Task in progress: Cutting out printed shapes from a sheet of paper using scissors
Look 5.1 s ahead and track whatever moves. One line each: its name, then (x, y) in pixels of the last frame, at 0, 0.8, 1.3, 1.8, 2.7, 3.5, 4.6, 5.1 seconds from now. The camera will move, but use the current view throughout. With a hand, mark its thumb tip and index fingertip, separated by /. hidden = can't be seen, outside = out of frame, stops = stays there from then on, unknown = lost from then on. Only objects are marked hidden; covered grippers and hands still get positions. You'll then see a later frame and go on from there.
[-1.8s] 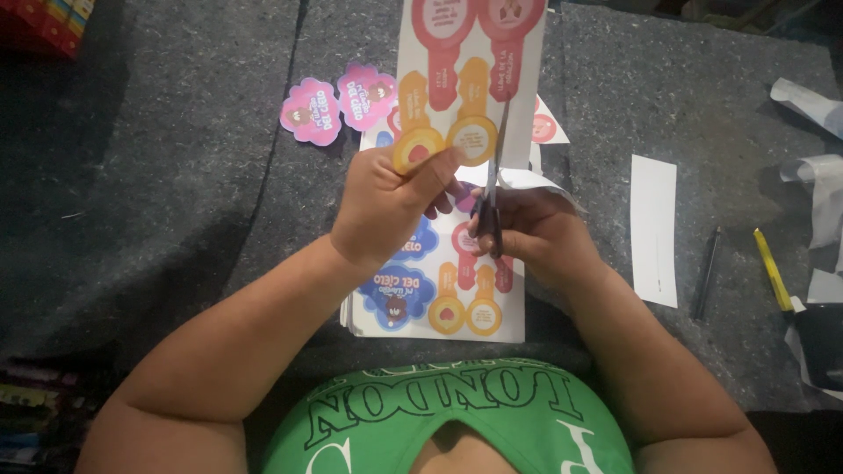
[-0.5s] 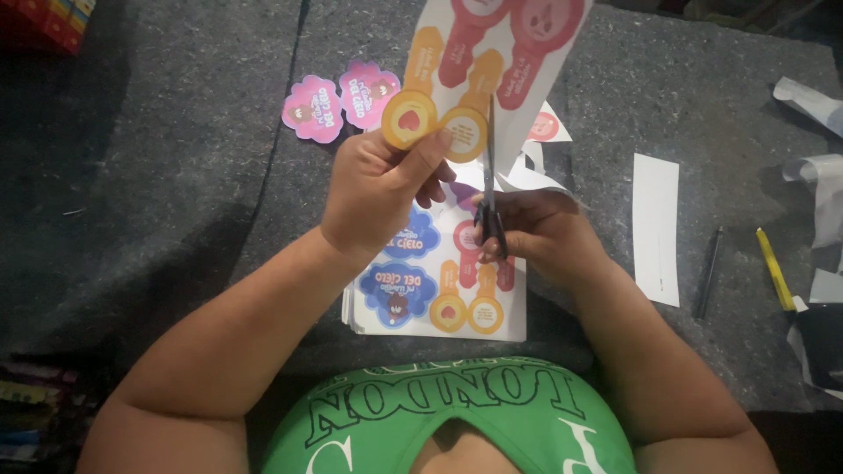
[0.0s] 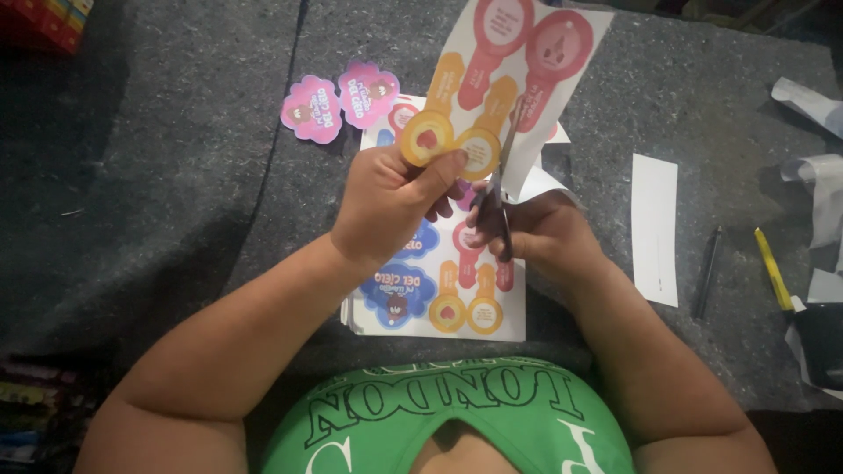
paper sheet with yellow and red key shapes: (503, 90) (510, 95) (512, 95) (503, 94) (484, 105) (480, 101) (474, 102) (467, 118)
curled white paper offcut: (543, 183) (537, 179) (541, 179) (548, 155) (558, 187) stops
left hand: (458, 158)/(459, 180) (450, 148)/(453, 155) (458, 162)/(456, 171) (459, 165)/(460, 182) (470, 187)/(468, 202) (473, 181)/(467, 197) (476, 182)/(468, 197) (444, 141)/(442, 168)
right hand: (476, 251)/(485, 253) (492, 249)/(488, 224) (494, 249)/(494, 214) (502, 244)/(491, 183) (485, 251)/(496, 208) (493, 245)/(513, 218) (493, 244)/(509, 229) (499, 252)/(490, 250)

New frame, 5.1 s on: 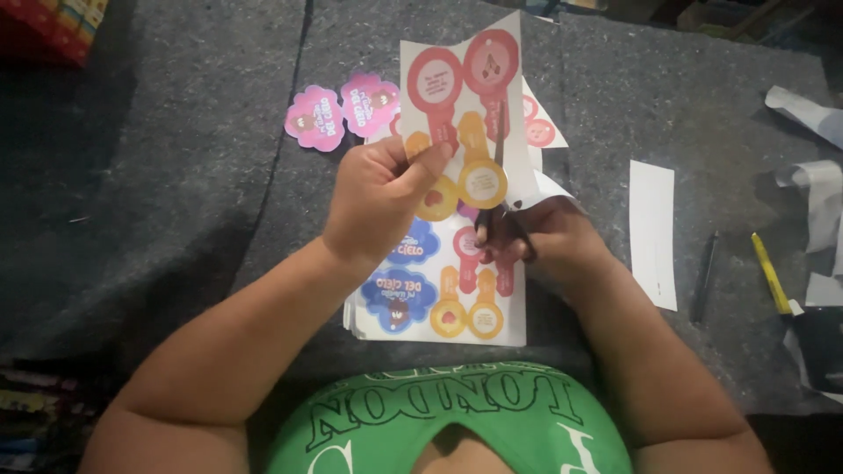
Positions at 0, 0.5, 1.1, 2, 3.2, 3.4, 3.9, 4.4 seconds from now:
paper sheet with yellow and red key shapes: (466, 125) (473, 134) (477, 136) (475, 134) (482, 154) stops
left hand: (444, 147)/(442, 173) (457, 153)/(455, 179) (454, 163)/(452, 186) (457, 159)/(460, 173) (452, 175)/(444, 193) (454, 174)/(442, 192) (458, 179)/(441, 197) (452, 181)/(427, 200)
right hand: (498, 254)/(490, 254) (490, 257)/(489, 222) (487, 257)/(488, 218) (491, 247)/(486, 222) (485, 259)/(483, 210) (502, 255)/(497, 204) stops

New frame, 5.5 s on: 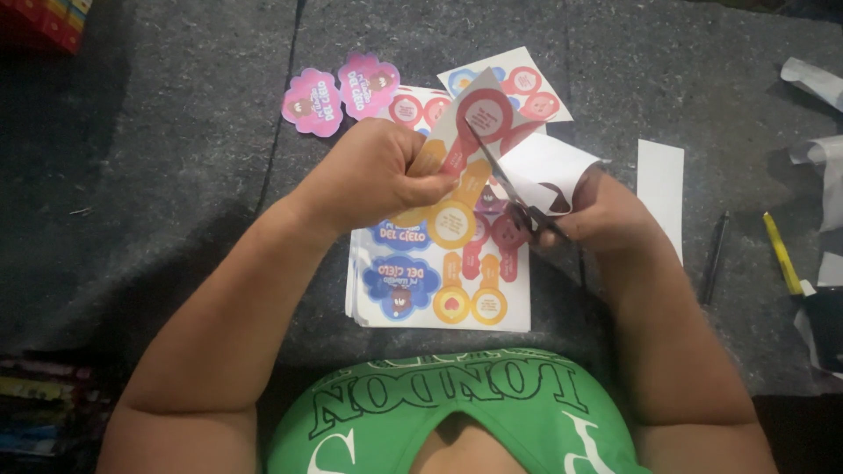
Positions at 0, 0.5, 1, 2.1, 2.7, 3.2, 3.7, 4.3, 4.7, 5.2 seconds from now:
black-handled scissors: (511, 192) (511, 201) (516, 198) (501, 256) (517, 201) (513, 192) (508, 189) (513, 180) stops
paper sheet with yellow and red key shapes: (461, 161) (457, 171) (458, 151) (456, 88) (465, 100) (491, 143) (484, 144) (487, 126) stops
curled white paper offcut: (547, 166) (547, 172) (547, 167) (527, 174) (473, 215) stops
left hand: (441, 177)/(421, 197) (431, 188)/(422, 197) (450, 172)/(439, 180) (437, 133)/(435, 154) (441, 124)/(433, 145) (462, 165)/(452, 179) (456, 164)/(453, 170) (467, 152)/(462, 168) (475, 151)/(469, 164) (478, 151)/(470, 166)
right hand: (544, 245)/(527, 218) (547, 258)/(538, 233) (545, 238)/(532, 211) (560, 316)/(497, 263) (550, 269)/(512, 230) (530, 248)/(503, 210) (519, 250)/(490, 198) (515, 234)/(489, 179) (507, 231)/(489, 173) (506, 231)/(491, 173)

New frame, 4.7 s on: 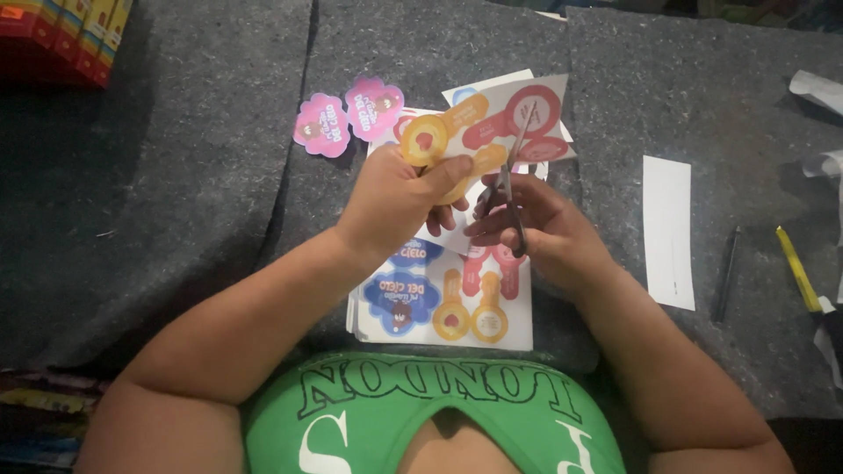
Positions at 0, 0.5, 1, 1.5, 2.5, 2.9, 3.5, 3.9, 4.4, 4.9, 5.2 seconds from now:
left hand: (468, 161)/(464, 175) (470, 161)/(464, 176) (474, 163)/(470, 171) (471, 160)/(465, 169) (457, 167)/(451, 173) (478, 177)/(478, 163) (445, 167)/(441, 185) (427, 164)/(426, 176) (418, 166)/(430, 170) (428, 170)/(435, 179) (437, 170)/(441, 181)
right hand: (502, 239)/(486, 183) (502, 239)/(487, 183) (501, 237)/(490, 182) (502, 240)/(489, 189) (514, 250)/(498, 206) (501, 246)/(494, 198) (501, 254)/(492, 199) (530, 255)/(498, 220) (523, 254)/(499, 215) (516, 243)/(497, 198) (511, 246)/(495, 197)

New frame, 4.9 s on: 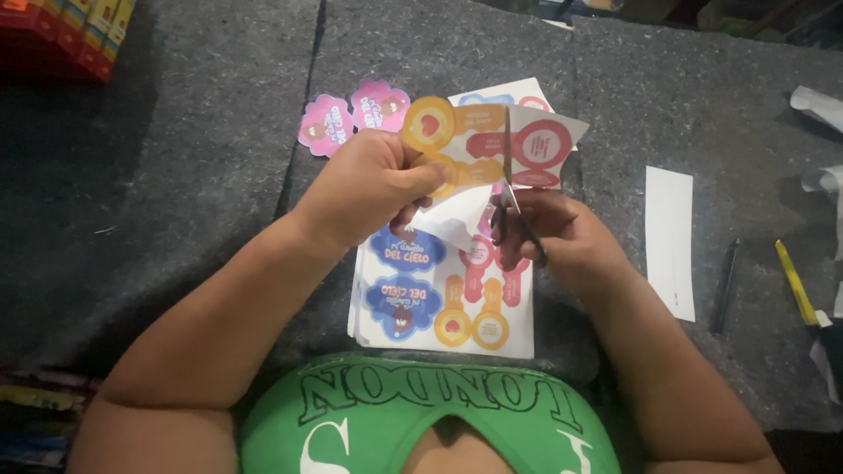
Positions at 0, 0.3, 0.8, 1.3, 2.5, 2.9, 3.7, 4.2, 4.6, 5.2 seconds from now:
black-handled scissors: (508, 195) (508, 193) (505, 199) (497, 216) (496, 221) (496, 216) stops
paper sheet with yellow and red key shapes: (485, 149) (485, 148) (482, 152) (471, 171) (466, 171) (467, 167) (474, 150) (479, 161) stops
left hand: (434, 174)/(440, 183) (443, 175)/(446, 186) (435, 178)/(437, 184) (417, 191)/(424, 182) (410, 196)/(421, 182) (405, 189)/(419, 181) (459, 186)/(466, 185) (459, 195)/(460, 201) (461, 194)/(462, 202) (462, 192)/(460, 209)
right hand: (520, 250)/(501, 203) (515, 252)/(499, 203) (514, 257)/(497, 210) (528, 271)/(502, 239) (529, 269)/(508, 235) (526, 265)/(507, 232) (498, 269)/(474, 228) (498, 266)/(476, 226) (498, 270)/(476, 230) (503, 274)/(475, 233)

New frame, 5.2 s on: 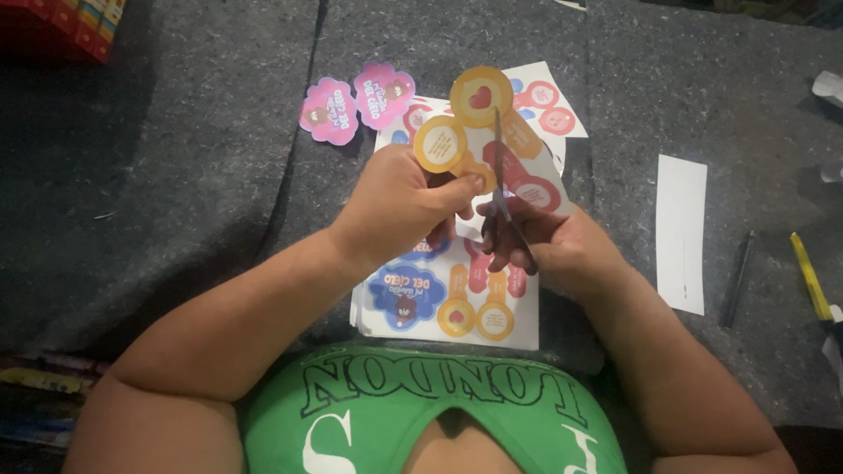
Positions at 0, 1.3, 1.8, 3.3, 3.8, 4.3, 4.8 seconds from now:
paper sheet with yellow and red key shapes: (493, 151) (490, 173) (490, 172) (485, 162) stops
left hand: (471, 181)/(468, 199) (464, 206)/(470, 201) (462, 205)/(465, 202) (465, 196)/(470, 186) (462, 200)/(469, 193) (474, 201)/(476, 197) (487, 195)/(478, 198)
right hand: (511, 266)/(483, 224) (531, 268)/(515, 250) (538, 266)/(517, 248) (523, 253)/(520, 243) (519, 235)/(520, 240) (517, 253)/(513, 240) (514, 259)/(517, 253)

